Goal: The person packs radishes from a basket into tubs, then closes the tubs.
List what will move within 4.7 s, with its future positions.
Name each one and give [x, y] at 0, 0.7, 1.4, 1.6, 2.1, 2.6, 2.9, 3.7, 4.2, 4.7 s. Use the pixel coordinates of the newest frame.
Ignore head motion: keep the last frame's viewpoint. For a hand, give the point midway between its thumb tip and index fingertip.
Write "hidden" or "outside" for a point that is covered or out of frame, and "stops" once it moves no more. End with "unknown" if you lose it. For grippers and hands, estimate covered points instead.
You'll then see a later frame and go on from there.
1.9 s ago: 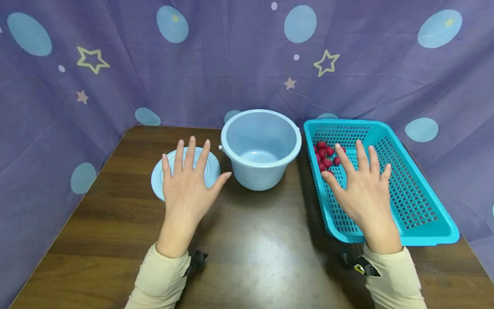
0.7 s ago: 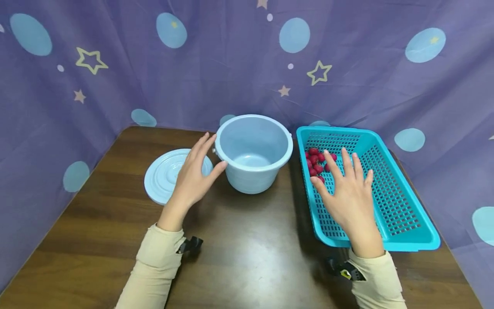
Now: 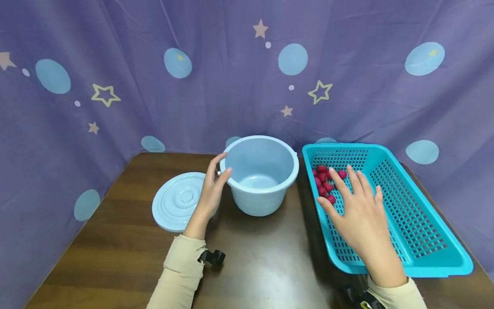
red radish: [331, 199] [331, 199] [331, 199] [331, 199] [331, 199] [331, 199] [327, 196] [335, 183] [333, 167] [315, 155]
right hand: [319, 185] [324, 181] [325, 174] [321, 172] [319, 175] [323, 194] [322, 199] [330, 186] [329, 167] [310, 155]

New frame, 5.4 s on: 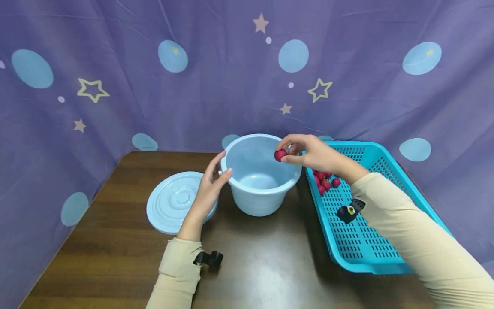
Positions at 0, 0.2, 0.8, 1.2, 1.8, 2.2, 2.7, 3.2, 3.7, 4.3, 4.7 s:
red radish: [280, 155] [274, 164] [272, 174] [268, 188] hidden hidden hidden hidden hidden hidden hidden
red radish: [336, 183] [336, 183] [336, 183] [336, 183] [336, 183] [336, 183] [336, 183] [336, 183] [335, 181] [337, 177] [336, 165]
right hand: [273, 157] [267, 166] [265, 177] [266, 167] [300, 152] [316, 155] [324, 167] [328, 176] [328, 181] [329, 177] [329, 165]

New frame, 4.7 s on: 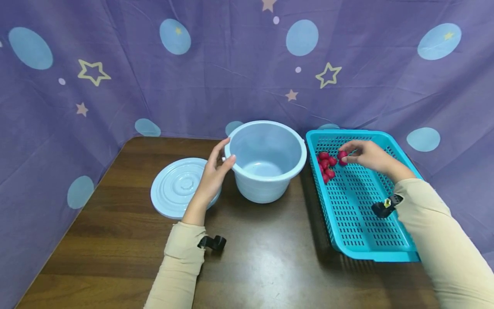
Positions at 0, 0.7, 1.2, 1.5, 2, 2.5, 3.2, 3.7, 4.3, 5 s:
red radish: [343, 155] [340, 146] [321, 143] [303, 148] [285, 153] [281, 159] [245, 169] hidden hidden hidden
right hand: [335, 155] [332, 146] [314, 143] [297, 148] [278, 154] [277, 153] [313, 148] [327, 162] [323, 174] [325, 177]

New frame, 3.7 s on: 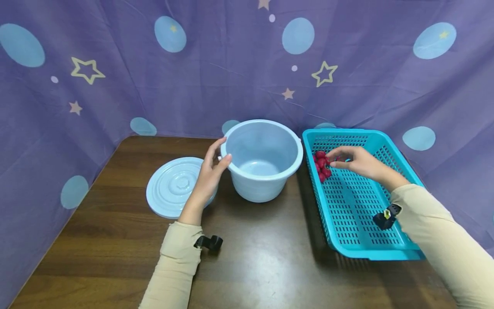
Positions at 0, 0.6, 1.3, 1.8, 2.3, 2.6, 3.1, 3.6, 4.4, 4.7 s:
red radish: [326, 173] [326, 173] [330, 175] [335, 170] [332, 161] [325, 157] [306, 154] [287, 149] [274, 157] hidden
right hand: [323, 161] [319, 172] [321, 176] [327, 171] [325, 160] [318, 155] [299, 153] [280, 148] [268, 157] [275, 150]

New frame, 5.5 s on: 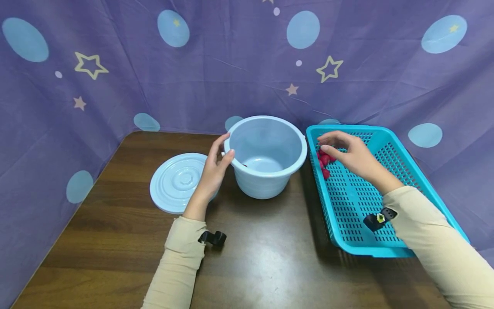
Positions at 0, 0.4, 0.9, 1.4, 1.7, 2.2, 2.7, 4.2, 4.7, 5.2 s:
red radish: [326, 174] [326, 174] [326, 174] [326, 174] [327, 174] [330, 170] [332, 153] [300, 145] [295, 150] [249, 162]
right hand: [314, 143] [319, 156] [319, 170] [316, 175] [316, 176] [321, 170] [325, 152] [293, 146] [288, 151] [305, 139]

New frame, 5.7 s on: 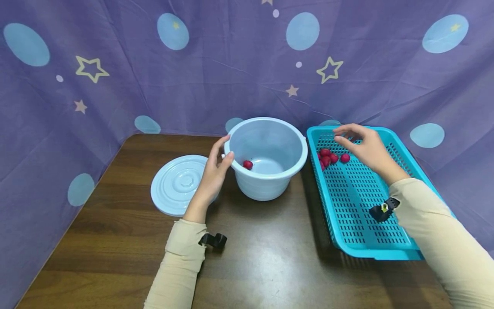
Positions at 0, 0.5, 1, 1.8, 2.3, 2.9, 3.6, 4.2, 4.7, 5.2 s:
red radish: [345, 158] [345, 158] [345, 158] [345, 158] [345, 159] [348, 161] [344, 156] [335, 149] [316, 142] [295, 145]
right hand: [328, 135] [338, 140] [342, 146] [341, 155] [337, 159] [340, 160] [336, 154] [327, 148] [310, 141] [290, 145]

